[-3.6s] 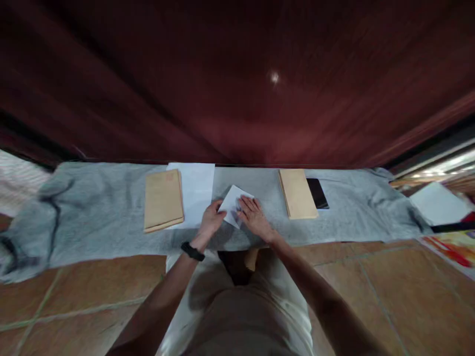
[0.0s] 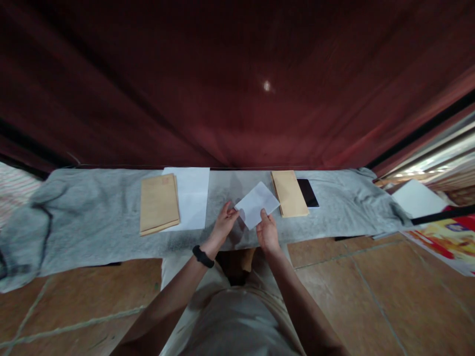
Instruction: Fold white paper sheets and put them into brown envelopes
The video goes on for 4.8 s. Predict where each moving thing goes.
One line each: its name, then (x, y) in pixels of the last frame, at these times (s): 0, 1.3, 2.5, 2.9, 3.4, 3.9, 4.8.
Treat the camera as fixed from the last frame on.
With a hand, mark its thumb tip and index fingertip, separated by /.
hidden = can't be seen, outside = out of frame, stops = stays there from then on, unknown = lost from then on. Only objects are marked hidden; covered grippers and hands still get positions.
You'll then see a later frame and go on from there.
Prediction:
folded white paper: (257, 205) (251, 214) stops
brown envelope: (159, 202) (159, 202) hidden (206, 208) (213, 211) (216, 216) (218, 221)
left hand: (240, 211)/(233, 202) (249, 234)/(251, 220) unknown
right hand: (262, 209)/(257, 208) (268, 217)/(270, 214) (245, 227)/(247, 213) (248, 224)/(248, 213) (242, 222)/(240, 221) (241, 223)/(240, 223) (253, 225)/(249, 222)

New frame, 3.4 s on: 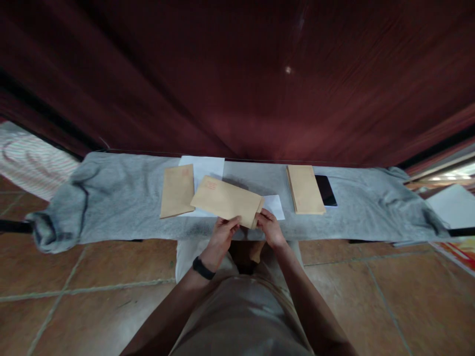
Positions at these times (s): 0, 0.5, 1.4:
brown envelope: (226, 201) (229, 206) (231, 210)
left hand: (242, 220)/(236, 216) (246, 228)/(244, 231) (241, 225)/(248, 199)
right hand: (254, 214)/(252, 213) (253, 215)/(252, 215) (265, 218)/(261, 215)

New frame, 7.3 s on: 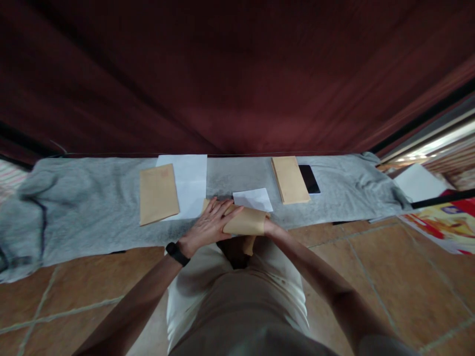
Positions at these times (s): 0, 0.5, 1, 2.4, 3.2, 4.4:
brown envelope: (235, 220) (234, 216) (234, 216) (234, 215) (221, 210) (212, 212)
left hand: (231, 233)/(242, 209) (235, 230)/(245, 206) (236, 230)/(244, 204) (237, 231)/(242, 202) (226, 222)/(231, 195) (219, 223)/(221, 196)

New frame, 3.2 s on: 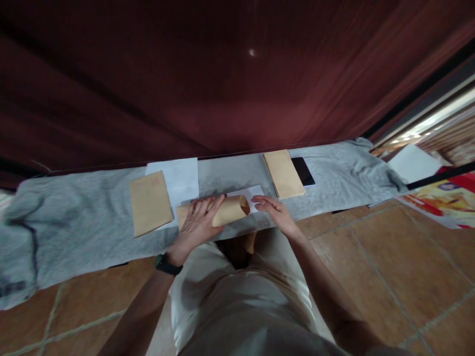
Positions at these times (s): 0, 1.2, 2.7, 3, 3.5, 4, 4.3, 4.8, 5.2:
folded white paper: (246, 196) (246, 201) (260, 205) (258, 207) (256, 203) (262, 211) (261, 214) (259, 209) (257, 206)
left hand: (221, 225)/(222, 197) (215, 226)/(212, 199) (215, 228)/(213, 200) (215, 229)/(214, 201) (216, 229)/(215, 201) (215, 229)/(215, 201) (215, 229)/(216, 201) (216, 232)/(219, 204) (216, 233)/(220, 205)
right hand: (260, 202)/(253, 200) (260, 202)/(262, 202) (276, 208)/(279, 216) (273, 210)/(271, 214) (273, 204)/(268, 203) (276, 212)/(272, 211) (275, 212)/(271, 212) (273, 207)/(270, 206) (271, 204)/(268, 204)

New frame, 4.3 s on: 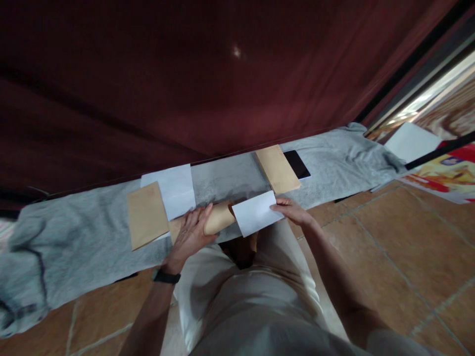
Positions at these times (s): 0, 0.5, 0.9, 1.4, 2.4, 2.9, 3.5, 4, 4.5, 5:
folded white paper: (258, 213) (255, 208) (253, 204) (250, 211) (245, 216) (243, 217) (242, 213) (244, 211) stops
brown envelope: (203, 222) (206, 224) (207, 225) (207, 224) (209, 224) (210, 224) (213, 224) (214, 223) (217, 220) (218, 220)
left hand: (214, 233)/(211, 205) (215, 235)/(214, 208) (216, 236)/(215, 209) (217, 237)/(215, 208) (220, 239)/(217, 208) (220, 240)/(219, 208) (222, 239)/(222, 208) (224, 237)/(224, 207) (227, 235)/(228, 205) (228, 234)/(229, 205)
right hand: (271, 209)/(268, 209) (268, 204)/(266, 203) (266, 201)/(264, 202) (262, 210)/(261, 213) (258, 216)/(258, 223) (248, 220)/(246, 226) (243, 221)/(243, 225) (248, 221)/(245, 223) (247, 218)/(246, 223) (247, 218)/(247, 219)

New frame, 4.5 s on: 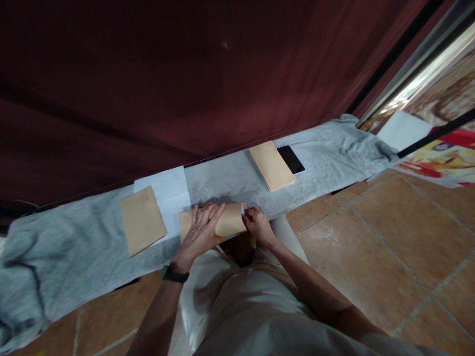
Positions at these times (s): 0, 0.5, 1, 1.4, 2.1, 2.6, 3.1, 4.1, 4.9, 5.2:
brown envelope: (213, 222) (213, 221) (215, 220) (216, 218) (225, 198) (223, 189) (229, 185) stops
left hand: (224, 235)/(223, 205) (225, 234)/(224, 205) (225, 233)/(225, 204) (223, 231)/(226, 204) (224, 221)/(207, 200) (244, 217)/(237, 208) (232, 211)/(225, 200) (228, 210)/(220, 200) stops
right hand: (243, 217)/(243, 221) (244, 217)/(243, 218) (245, 217)/(246, 209) (244, 216)/(246, 219) (248, 208)/(247, 211) (244, 206)/(244, 206) (236, 205)/(239, 206) (245, 213)/(236, 210) stops

